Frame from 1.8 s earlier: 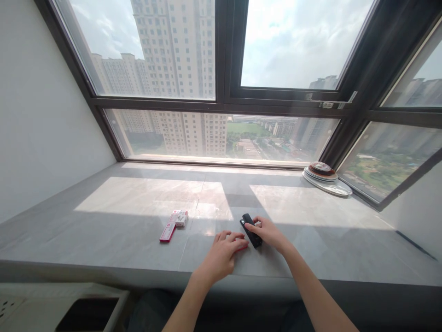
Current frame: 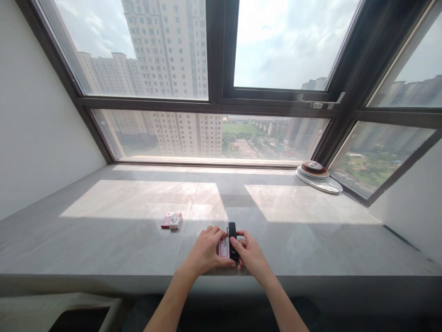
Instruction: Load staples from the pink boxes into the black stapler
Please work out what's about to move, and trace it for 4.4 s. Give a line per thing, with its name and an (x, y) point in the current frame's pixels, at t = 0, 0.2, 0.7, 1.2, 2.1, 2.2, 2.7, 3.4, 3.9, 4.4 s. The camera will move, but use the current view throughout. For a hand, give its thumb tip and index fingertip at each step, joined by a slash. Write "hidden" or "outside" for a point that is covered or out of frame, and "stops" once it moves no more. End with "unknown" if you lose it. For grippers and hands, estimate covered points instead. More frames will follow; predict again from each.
black stapler: (233, 242) (233, 241) (232, 241) (232, 241) (234, 241) (232, 240) (260, 234) (304, 229) stops
pink staple box: (167, 220) (167, 220) (163, 234) (224, 245) (225, 245) (222, 244) (255, 240) (295, 233) stops
small white box: (176, 220) (176, 220) (176, 220) (176, 220) (209, 224) (219, 227) (247, 223) (288, 218) stops
left hand: (235, 266)/(229, 241) (230, 264)/(226, 231) (163, 240)/(164, 226) (225, 260)/(228, 234) (204, 220)/(206, 221) (214, 224)/(217, 226) (252, 223)/(245, 223) (277, 220)/(267, 215) (218, 246)/(217, 230) (220, 246)/(218, 229)
right hand: (233, 237)/(234, 235) (233, 237)/(234, 236) (233, 238)/(234, 236) (233, 238)/(234, 237) (227, 263)/(232, 237) (227, 261)/(230, 238) (258, 254)/(254, 237) (308, 237)/(317, 220) (245, 235)/(246, 220) (243, 238)/(247, 221)

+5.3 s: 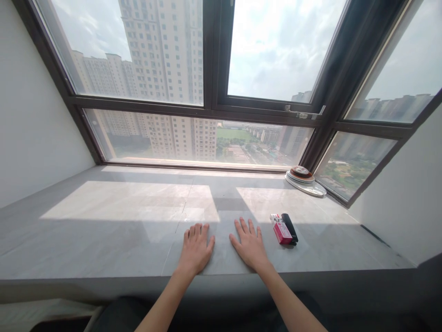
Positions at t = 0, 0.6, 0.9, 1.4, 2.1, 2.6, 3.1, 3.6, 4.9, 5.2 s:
black stapler: (290, 228) (290, 228) (290, 228) (290, 228) (290, 228) (269, 225) (229, 228) (235, 231) (223, 229) (217, 222)
pink staple box: hidden hidden hidden hidden hidden hidden hidden (207, 233) (216, 244) (216, 243)
pink staple box: (282, 232) (282, 232) (282, 232) (282, 232) (282, 232) (263, 229) (212, 230) (186, 219) (165, 244) (165, 244)
small white box: (276, 219) (276, 219) (276, 219) (276, 219) (276, 219) (258, 216) (213, 217) (213, 211) stops
left hand: (213, 236)/(209, 225) (214, 238)/(211, 223) (215, 238)/(212, 223) (216, 237)/(213, 222) (217, 240)/(213, 224) (217, 238)/(214, 225) (217, 233)/(209, 221) (191, 222)/(184, 219) (223, 249)/(222, 232) (214, 246)/(216, 232)
right hand: (233, 235)/(237, 220) (233, 236)/(237, 221) (233, 236)/(237, 221) (231, 237)/(238, 221) (252, 228)/(248, 220) (267, 220)/(267, 231) (230, 220)/(234, 219) (236, 225)/(237, 224) (221, 229)/(218, 222) (215, 217)/(216, 215)

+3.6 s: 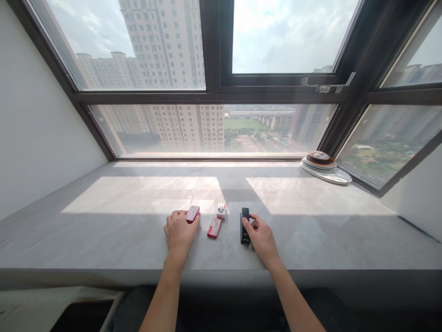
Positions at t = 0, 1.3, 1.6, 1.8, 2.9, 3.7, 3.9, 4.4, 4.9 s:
black stapler: (245, 226) (231, 224) (224, 216) (237, 220) stops
pink staple box: (215, 228) (224, 240) (224, 239) (224, 239) (228, 240) (219, 240) (217, 239) (216, 240) (225, 239)
pink staple box: (193, 213) (172, 238) stops
left hand: (197, 216)/(190, 213) (232, 246)/(231, 227) (222, 243)/(224, 227) (222, 245)/(223, 227) (215, 248)/(217, 240) (214, 246)/(217, 236) (213, 247)/(216, 235) (211, 247)/(214, 239) (214, 235)/(213, 244)
right hand: (246, 219)/(248, 217) (229, 224)/(226, 216) (222, 211)/(223, 209) (255, 203)/(250, 203) (238, 233)/(243, 242) (222, 223)/(224, 224) (219, 221)/(222, 222) (218, 240)/(219, 243) (237, 236)/(240, 245)

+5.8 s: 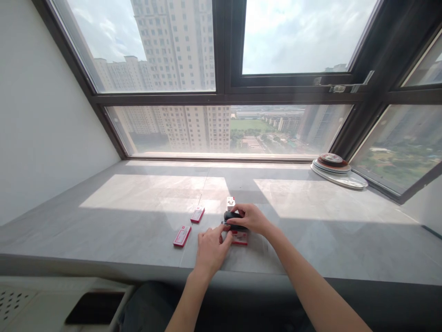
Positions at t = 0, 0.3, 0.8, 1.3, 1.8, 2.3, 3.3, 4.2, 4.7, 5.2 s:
black stapler: (235, 221) (234, 221) (234, 222) (252, 226) (222, 228) (186, 216) stops
pink staple box: (240, 238) (240, 240) (194, 230) hidden hidden hidden (175, 226) stops
pink staple box: (198, 215) (198, 215) (198, 215) (216, 205) hidden hidden (174, 211) stops
pink staple box: (182, 236) (182, 236) (187, 230) hidden hidden hidden (167, 225) stops
small white box: (231, 203) (231, 203) (231, 203) (231, 204) (214, 222) (179, 210) stops
left hand: (230, 232)/(231, 231) (242, 245)/(239, 239) (197, 233)/(195, 227) (232, 217)/(229, 200) (216, 234)/(220, 221) (178, 218)/(183, 209) (236, 232)/(234, 217) stops
right hand: (230, 221)/(233, 216) (231, 223)/(234, 218) (232, 221)/(236, 217) (246, 217)/(250, 221) (222, 224)/(219, 224) (181, 225)/(191, 212) (254, 217)/(256, 209) (282, 217)/(280, 226) (270, 203)/(270, 211) (270, 211)/(271, 220)

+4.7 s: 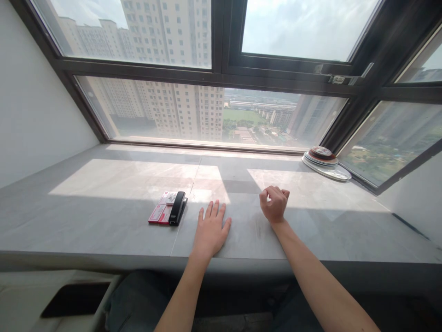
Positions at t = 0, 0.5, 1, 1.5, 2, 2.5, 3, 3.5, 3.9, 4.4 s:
black stapler: (178, 208) (178, 208) (178, 208) (178, 208) (178, 208) (178, 208) (178, 208) (178, 208) (176, 209) (226, 208)
left hand: (230, 219)/(227, 205) (230, 219)/(227, 205) (230, 219)/(227, 205) (229, 220)/(227, 205) (229, 220)/(226, 206) (229, 220)/(227, 206) (230, 220)/(227, 206) (230, 222)/(227, 207) (221, 258)/(230, 241) (225, 230)/(227, 217)
right hand: (266, 192)/(266, 199) (266, 200)/(267, 208) (249, 193)/(248, 201) (253, 196)/(252, 205) (250, 192)/(249, 200) (278, 190)/(276, 184) (283, 193)/(282, 182) (244, 192)/(239, 187) (172, 201)/(184, 193) (231, 209)/(220, 200)

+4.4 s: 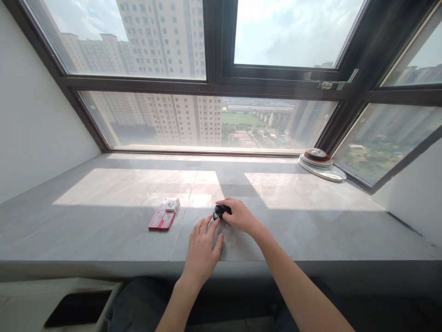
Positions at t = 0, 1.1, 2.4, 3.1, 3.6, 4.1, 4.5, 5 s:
black stapler: (222, 213) (237, 211) (237, 211) (237, 211) (238, 218) (237, 219) (240, 219) (224, 221)
pink staple box: (166, 220) (186, 231) (225, 234) (236, 233) stops
strip of staples: hidden hidden (224, 225) (243, 231) (230, 216) (223, 221) hidden hidden
left hand: (221, 235)/(223, 221) (186, 236)/(190, 227) (222, 240)/(223, 220) (228, 230)/(231, 226) (219, 229)/(218, 221) stops
right hand: (226, 214)/(216, 205) (244, 230)/(242, 232) (233, 230)/(232, 232) (244, 238)/(242, 228) (228, 219)/(227, 218) (225, 223)/(230, 222) (256, 224)/(255, 224) (224, 222)/(227, 217)

